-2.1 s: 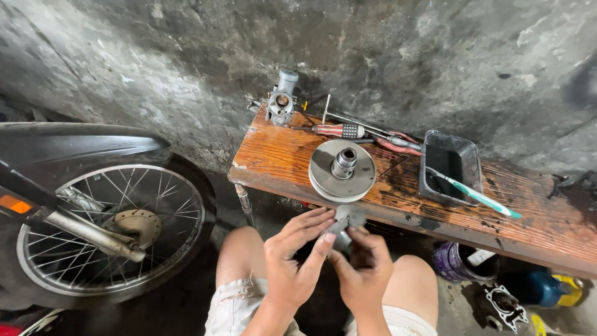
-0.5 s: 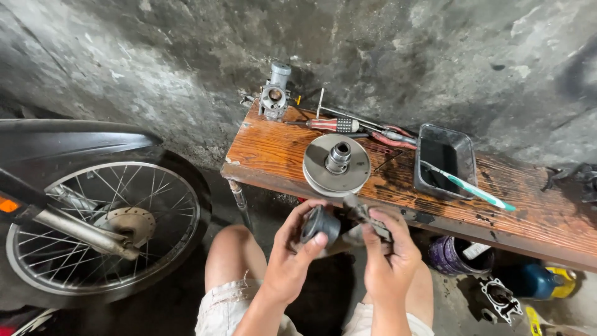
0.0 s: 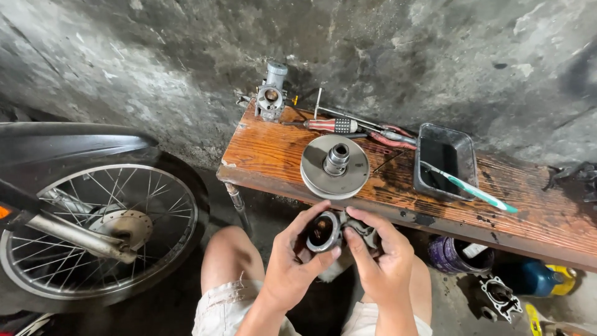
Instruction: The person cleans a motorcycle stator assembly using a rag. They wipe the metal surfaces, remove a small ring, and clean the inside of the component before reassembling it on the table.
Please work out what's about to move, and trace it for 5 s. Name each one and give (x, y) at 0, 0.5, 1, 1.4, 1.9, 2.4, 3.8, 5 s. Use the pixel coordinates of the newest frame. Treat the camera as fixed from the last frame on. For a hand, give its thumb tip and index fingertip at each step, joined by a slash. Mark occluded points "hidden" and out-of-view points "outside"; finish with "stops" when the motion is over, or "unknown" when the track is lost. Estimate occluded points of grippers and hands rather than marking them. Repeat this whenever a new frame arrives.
flanged metal sleeve: (325, 231) (328, 225) (334, 212) (336, 204) (348, 201) (346, 204) (355, 204) (377, 142)
dirty gray rag: (354, 239) (351, 246) (353, 232) (352, 218) (365, 223) (361, 236) (365, 230) (381, 206)
left hand: (338, 257)/(330, 205) (341, 251)/(333, 199) (347, 235)/(331, 187) (353, 224)/(334, 183) (360, 224)/(348, 174) (359, 225)/(347, 180) (367, 225)/(350, 174) (375, 164)/(373, 118)
right hand: (347, 235)/(351, 213) (345, 233)/(349, 223) (341, 211)/(342, 204) (345, 201)/(340, 196) (357, 201)/(354, 192) (358, 210)/(354, 204) (367, 211)/(363, 207) (390, 128)/(385, 129)

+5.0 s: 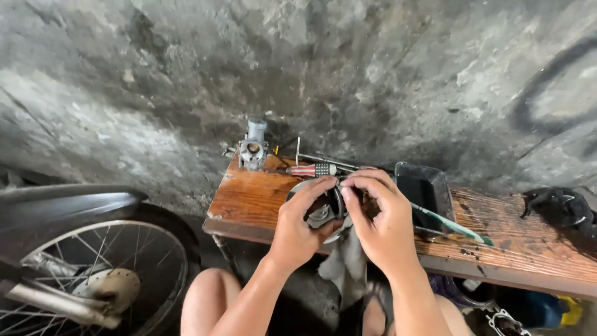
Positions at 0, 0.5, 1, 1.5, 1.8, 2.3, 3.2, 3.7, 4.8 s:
flanged metal sleeve: (340, 200) (345, 188) (354, 166) (341, 156) (332, 158) (332, 165) (328, 164) (328, 174) (348, 175)
dirty gray rag: (347, 259) (347, 228) (354, 216) (354, 207) (356, 200) (368, 193) (329, 197) (327, 225) (339, 225)
left hand: (343, 218)/(334, 178) (344, 214)/(341, 173) (349, 189)/(359, 147) (349, 183)/(328, 130) (338, 185)/(318, 132) (329, 186)/(329, 142) (323, 182)/(321, 144) (337, 192)/(319, 144) (347, 192)/(341, 156)
right hand: (347, 188)/(343, 188) (351, 183)/(353, 177) (371, 168)/(371, 161) (356, 167)/(358, 161) (388, 162)/(386, 153) (366, 179)/(381, 162) (336, 187)/(327, 170) (336, 192)/(324, 182) (354, 196)/(346, 185)

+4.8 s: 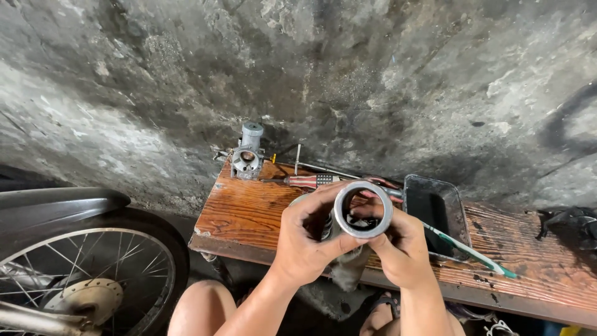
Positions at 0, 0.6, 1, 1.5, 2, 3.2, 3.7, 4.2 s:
flanged metal sleeve: (363, 210) (359, 231) (345, 226) (342, 231) (333, 220) (320, 217) stops
dirty gray rag: (348, 265) (369, 285) (397, 247) (370, 255) (392, 271) (374, 274) (367, 270) (368, 271)
left hand: (365, 243)/(358, 193) (350, 257)/(359, 206) (344, 255)/(346, 205) (346, 260)/(350, 210) (336, 250)/(335, 198) (323, 231)/(332, 184) (316, 241)/(323, 192) (313, 238)/(318, 196)
right hand: (368, 232)/(358, 214) (384, 258)/(366, 235) (419, 232)/(419, 212) (361, 242)/(359, 225) (374, 256)/(367, 246) (346, 224)/(339, 212) (336, 232)/(334, 208) (329, 235)/(341, 207)

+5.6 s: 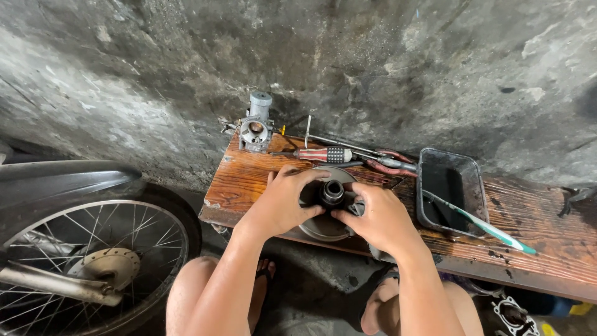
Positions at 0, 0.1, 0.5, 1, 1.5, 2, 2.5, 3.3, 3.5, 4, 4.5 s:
flanged metal sleeve: (331, 195) (331, 195) (331, 195) (324, 195) (324, 195) (324, 195) (327, 193) (353, 183) (350, 190) (367, 192) hidden
dirty gray rag: (377, 249) (378, 250) (378, 252) (383, 219) (328, 194) (246, 159) (267, 175) (257, 191) stops
double-disc metal pulley assembly: (329, 205) (329, 205) (329, 205) (329, 205) (329, 205) (329, 205) (321, 200) (330, 184) (330, 191) (343, 191) (348, 195)
left hand: (320, 211)/(328, 173) (318, 211)/(328, 175) (316, 213)/(323, 177) (365, 280)/(361, 200) (303, 176)/(319, 162) (237, 151)/(233, 141) (274, 180)/(269, 159) (308, 200)/(311, 137) (327, 215)/(325, 144) (352, 234)/(323, 137) (348, 254)/(323, 133)
right hand: (336, 214)/(345, 206) (335, 214)/(345, 201) (334, 215)/(344, 198) (413, 189)/(398, 166) (354, 213)/(371, 197) (331, 207)/(342, 154) (309, 246)/(335, 154) (320, 245)/(377, 141) (320, 261)/(383, 144) (340, 257)/(387, 137) (351, 259)/(366, 147)

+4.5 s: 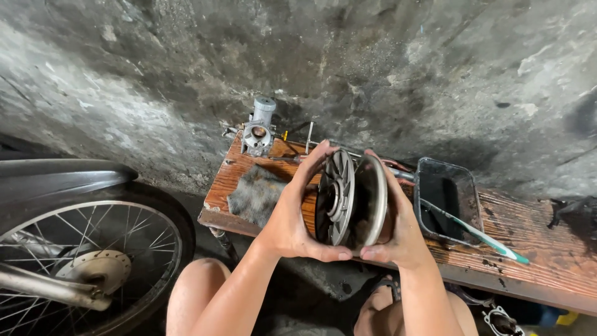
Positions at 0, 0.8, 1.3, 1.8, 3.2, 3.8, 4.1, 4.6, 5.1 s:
flanged metal sleeve: hidden hidden (371, 209) (372, 209) (380, 214) (392, 209) (375, 214) (397, 210) (388, 213)
double-disc metal pulley assembly: (353, 201) (353, 205) (349, 207) (349, 204) (357, 210) (363, 207) (353, 210) (367, 208) (363, 210)
left hand: (350, 259)/(327, 141) (346, 262)/(333, 147) (341, 240)/(340, 161) (341, 251)/(338, 157) (346, 248)/(352, 159) (344, 258)/(351, 161) (341, 241)/(354, 161) (349, 260)/(355, 160) (352, 252)/(354, 159)
right hand: (352, 265)/(367, 156) (353, 258)/(366, 159) (336, 269)/(365, 161) (336, 263)/(364, 161) (357, 265)/(372, 168) (370, 259)/(379, 163) (349, 269)/(364, 172) (376, 261)/(380, 166) (364, 266)/(375, 171)

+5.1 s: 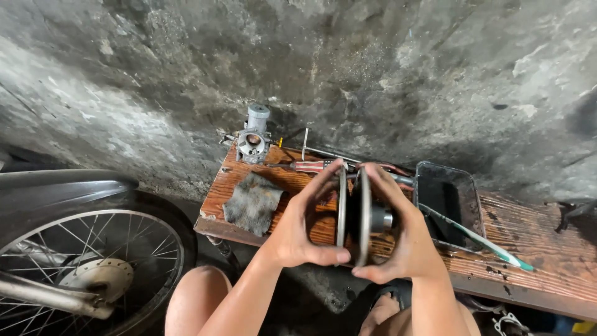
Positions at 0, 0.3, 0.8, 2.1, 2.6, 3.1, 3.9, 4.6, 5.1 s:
flanged metal sleeve: (377, 217) (389, 216) (389, 217) (370, 219) (379, 221) (386, 219) (394, 221) (388, 222) (382, 221)
left hand: (342, 257)/(343, 162) (344, 272)/(346, 166) (348, 265)/(346, 163) (340, 255)/(343, 168) (344, 267)/(343, 164) (339, 272)/(342, 165) (347, 273)/(350, 164) (339, 274)/(343, 166) (337, 275)/(339, 167)
right hand: (356, 271)/(365, 174) (371, 272)/(375, 170) (369, 270)/(375, 169) (349, 271)/(359, 178) (355, 275)/(365, 179) (368, 271)/(374, 173) (371, 276)/(382, 173) (365, 276)/(374, 174) (362, 277)/(368, 176)

